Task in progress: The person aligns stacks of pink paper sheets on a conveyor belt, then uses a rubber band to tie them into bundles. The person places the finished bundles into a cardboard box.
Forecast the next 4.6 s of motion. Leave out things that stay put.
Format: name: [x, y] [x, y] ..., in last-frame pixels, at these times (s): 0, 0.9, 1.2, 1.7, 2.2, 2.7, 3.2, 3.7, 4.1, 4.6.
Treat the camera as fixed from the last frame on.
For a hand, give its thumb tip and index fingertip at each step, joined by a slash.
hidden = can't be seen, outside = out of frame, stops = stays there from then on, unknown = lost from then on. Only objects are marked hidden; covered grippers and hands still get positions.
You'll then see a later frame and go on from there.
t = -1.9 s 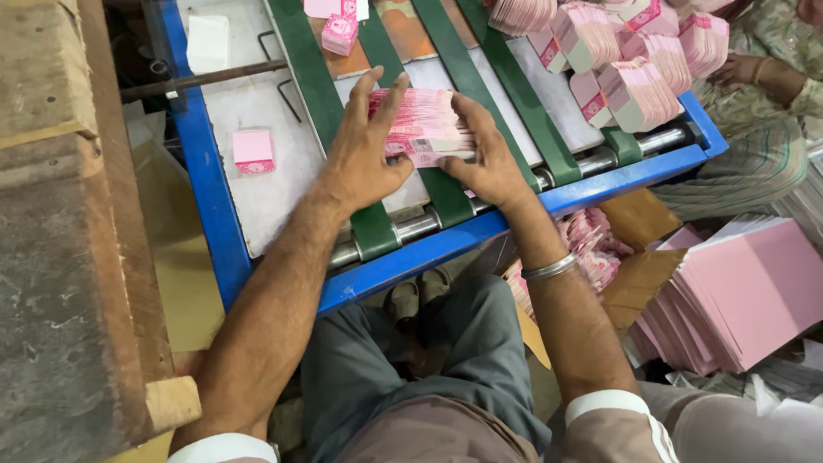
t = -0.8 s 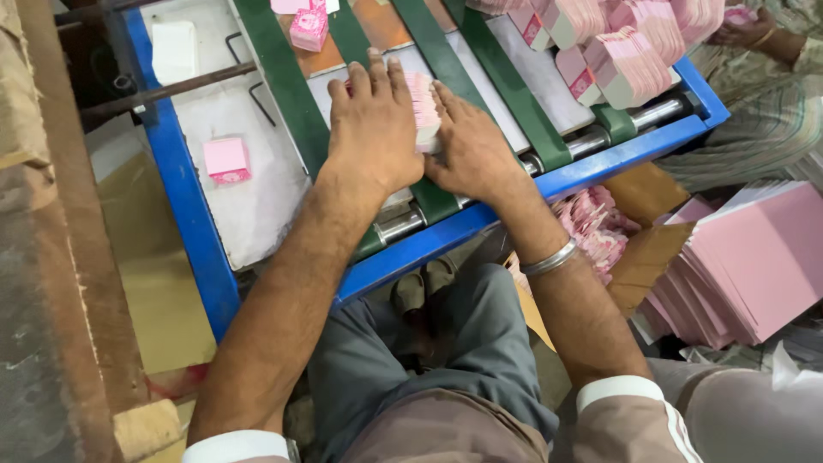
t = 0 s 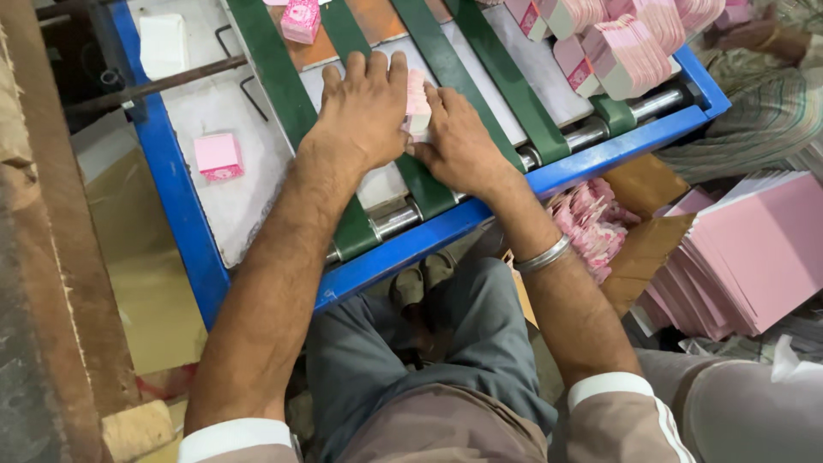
stack of pink paper carton blanks: [406, 105] [402, 109] [404, 109] [404, 113] [413, 111] [412, 116] [416, 93] [412, 72] [416, 92] [379, 120]
left hand: [402, 142]/[396, 58] [404, 149]/[390, 88] [403, 154]/[390, 89] [399, 156]/[396, 36] [405, 155]/[391, 88] [396, 155]/[395, 86] [411, 137]/[394, 65] [416, 126]/[397, 57] [418, 140]/[394, 57] [391, 172]/[362, 37]
right hand: [411, 149]/[425, 85] [413, 152]/[419, 92] [407, 155]/[423, 60] [402, 164]/[409, 69] [405, 160]/[414, 64] [410, 154]/[415, 88] [416, 139]/[471, 23] [419, 110]/[437, 54] [420, 88]/[439, 42] [379, 156]/[365, 75]

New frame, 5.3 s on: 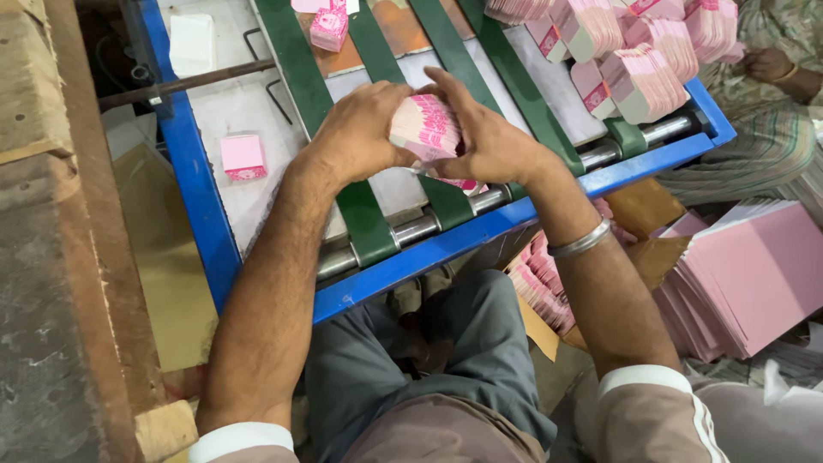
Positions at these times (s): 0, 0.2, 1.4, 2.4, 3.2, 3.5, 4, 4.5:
stack of pink paper carton blanks: [426, 131] [431, 133] [431, 132] [435, 134] [424, 142] [427, 141] [444, 144] [440, 155]
left hand: [418, 167]/[412, 98] [418, 169]/[414, 103] [421, 169]/[409, 113] [430, 169]/[414, 124] [425, 178]/[419, 123] [423, 172]/[423, 118] [426, 173]/[433, 110] [411, 171]/[428, 152]
right hand: [440, 176]/[434, 73] [439, 171]/[438, 94] [433, 174]/[441, 102] [427, 177]/[443, 97] [422, 176]/[437, 114] [421, 174]/[442, 111] [427, 169]/[455, 98] [502, 96]/[435, 120]

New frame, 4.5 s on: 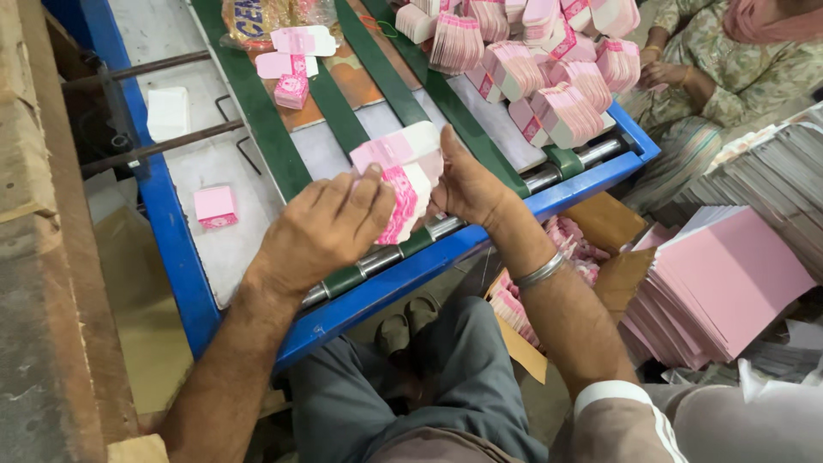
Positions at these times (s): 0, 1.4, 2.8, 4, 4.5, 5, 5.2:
stack of pink paper carton blanks: [399, 183] [379, 168] [385, 175] [400, 167] [399, 168] [387, 168] [391, 166]
left hand: [369, 198]/[381, 180] [379, 193]/[335, 130] [391, 220]/[351, 133] [402, 214]/[347, 126] [404, 219]/[357, 140] [401, 211]/[377, 159] [400, 211]/[373, 160]
right hand: [450, 127]/[397, 153] [405, 177]/[397, 140] [409, 204]/[389, 135] [404, 194]/[436, 123] [404, 196]/[429, 128] [395, 195]/[428, 127] [402, 192]/[422, 133]

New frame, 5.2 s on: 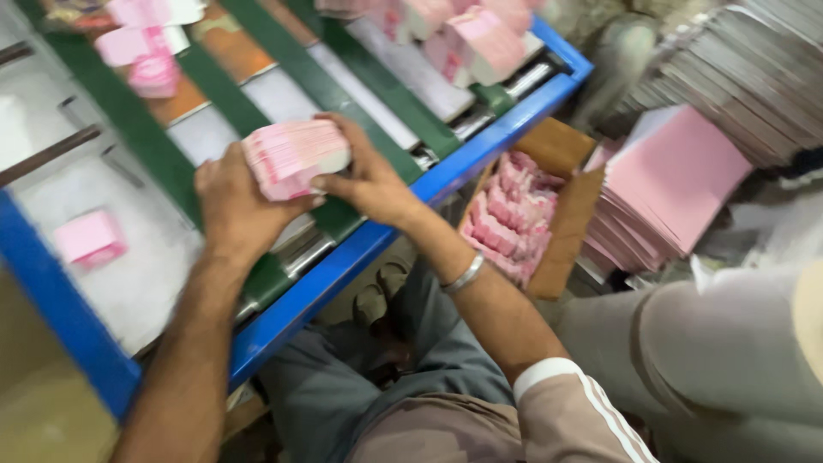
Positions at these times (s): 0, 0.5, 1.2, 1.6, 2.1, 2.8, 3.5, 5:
stack of pink paper carton blanks: [296, 157] [311, 149] [322, 152] [327, 153] [321, 157] [323, 161] stops
left hand: [320, 204]/[273, 154] [318, 194]/[268, 151] [300, 174]/[272, 149] [302, 177]/[275, 145] [303, 174]/[270, 150] [293, 173]/[267, 144] [299, 179]/[276, 148] [307, 178]/[275, 148]
right hand: [316, 183]/[323, 112] [324, 187]/[327, 105] [382, 189]/[396, 162] [338, 224]/[335, 200] [335, 225]/[327, 204] [334, 228]/[331, 215] [331, 231]/[334, 205] [330, 235]/[327, 209]

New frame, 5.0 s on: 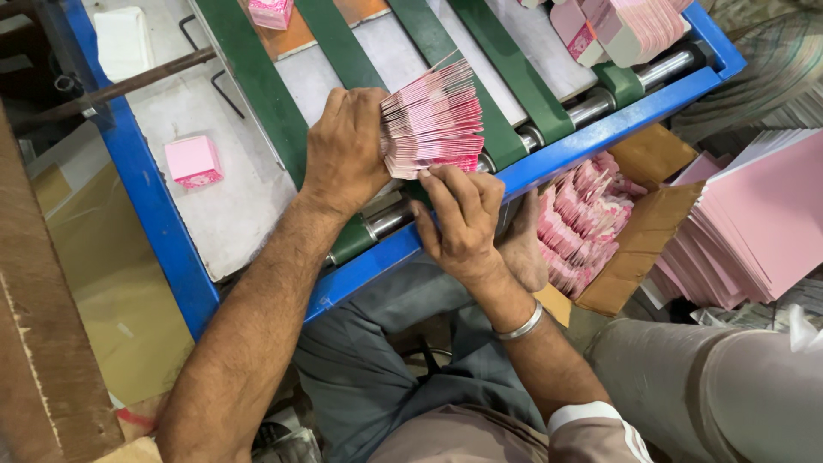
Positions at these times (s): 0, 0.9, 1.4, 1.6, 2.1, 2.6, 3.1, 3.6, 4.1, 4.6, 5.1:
right hand: [416, 201]/[425, 171] [419, 197]/[424, 160] [423, 198]/[424, 166] [424, 199]/[424, 167] [422, 201]/[425, 166] [413, 203]/[433, 157] [415, 199]/[428, 156] [415, 200]/[427, 156] [417, 201]/[427, 161] [420, 201]/[428, 162] [414, 202]/[442, 151]

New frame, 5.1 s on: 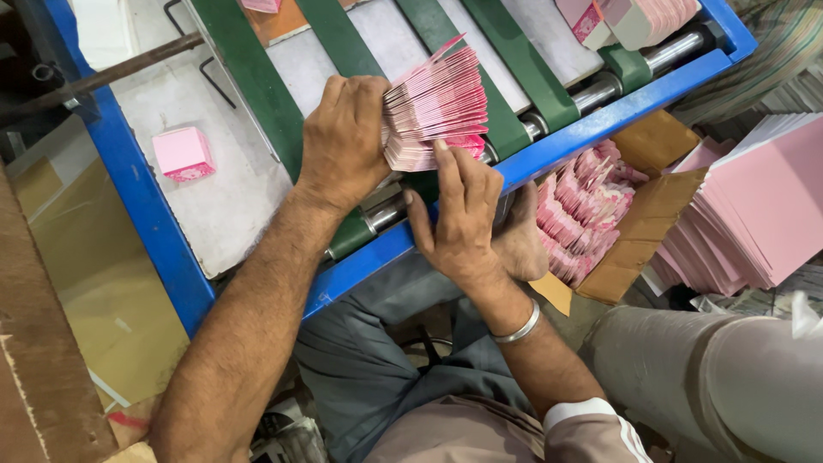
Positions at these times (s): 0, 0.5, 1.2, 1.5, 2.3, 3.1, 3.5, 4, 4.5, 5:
right hand: [413, 194]/[442, 142] [413, 190]/[432, 140] [414, 191]/[430, 147] [415, 191]/[430, 145] [415, 188]/[440, 133] [413, 189]/[436, 143] [417, 188]/[437, 142] [417, 187]/[443, 133] [416, 182]/[440, 126] [423, 179]/[439, 137]

